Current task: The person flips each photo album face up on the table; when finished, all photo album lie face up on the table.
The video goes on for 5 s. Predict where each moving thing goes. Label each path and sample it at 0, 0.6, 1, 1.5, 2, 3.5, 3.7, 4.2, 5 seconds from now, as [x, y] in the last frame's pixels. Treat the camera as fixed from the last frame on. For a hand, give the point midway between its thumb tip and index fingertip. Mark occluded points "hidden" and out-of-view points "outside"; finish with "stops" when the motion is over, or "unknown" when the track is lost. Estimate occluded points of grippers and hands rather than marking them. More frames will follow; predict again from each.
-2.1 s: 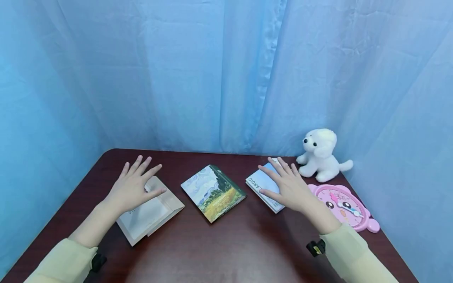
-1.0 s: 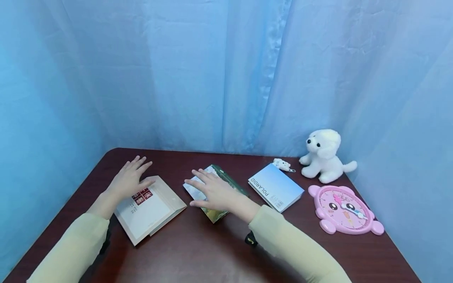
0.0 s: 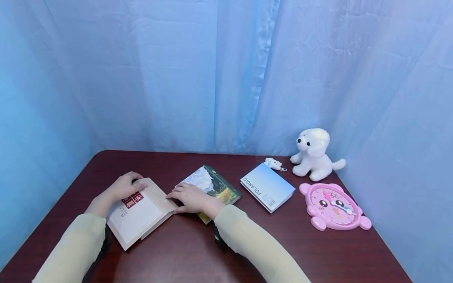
beige photo album with red Chinese characters: [141, 213] [139, 211] [140, 208] [145, 201] [153, 186] [154, 181] [153, 181] [153, 181] [147, 183]
left hand: [150, 180] [149, 176] [150, 173] [151, 164] [152, 154] [147, 148] [148, 148] [145, 150] [132, 157]
right hand: [174, 204] [172, 200] [170, 199] [170, 194] [173, 190] [174, 190] [177, 184] [179, 182] [174, 187]

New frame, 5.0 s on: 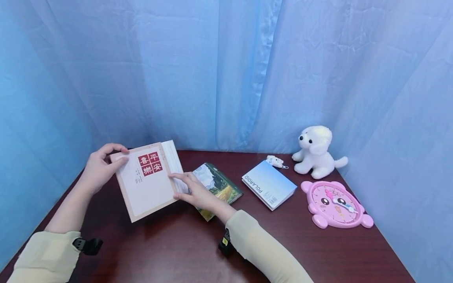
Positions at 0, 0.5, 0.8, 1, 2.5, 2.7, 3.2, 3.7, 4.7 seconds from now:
beige photo album with red Chinese characters: [148, 181] [148, 191] [147, 200] [146, 202] [147, 217] stops
left hand: [133, 155] [137, 167] [137, 179] [137, 183] [161, 182] [176, 175] [203, 171] [211, 174] [215, 169]
right hand: [176, 185] [174, 193] [173, 203] [173, 204] [191, 199] [206, 194] [238, 188] [241, 190] [240, 186]

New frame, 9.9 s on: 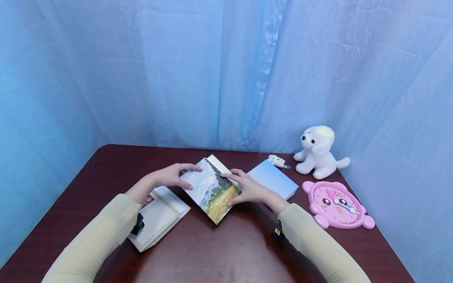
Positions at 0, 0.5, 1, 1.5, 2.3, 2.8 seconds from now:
photo album with landscape painting cover: [212, 189] [211, 197] stops
left hand: [202, 179] [202, 184] [201, 188] [203, 185] [229, 177] [249, 176]
right hand: [228, 189] [227, 195] [228, 196] [231, 195] [259, 187] [284, 183]

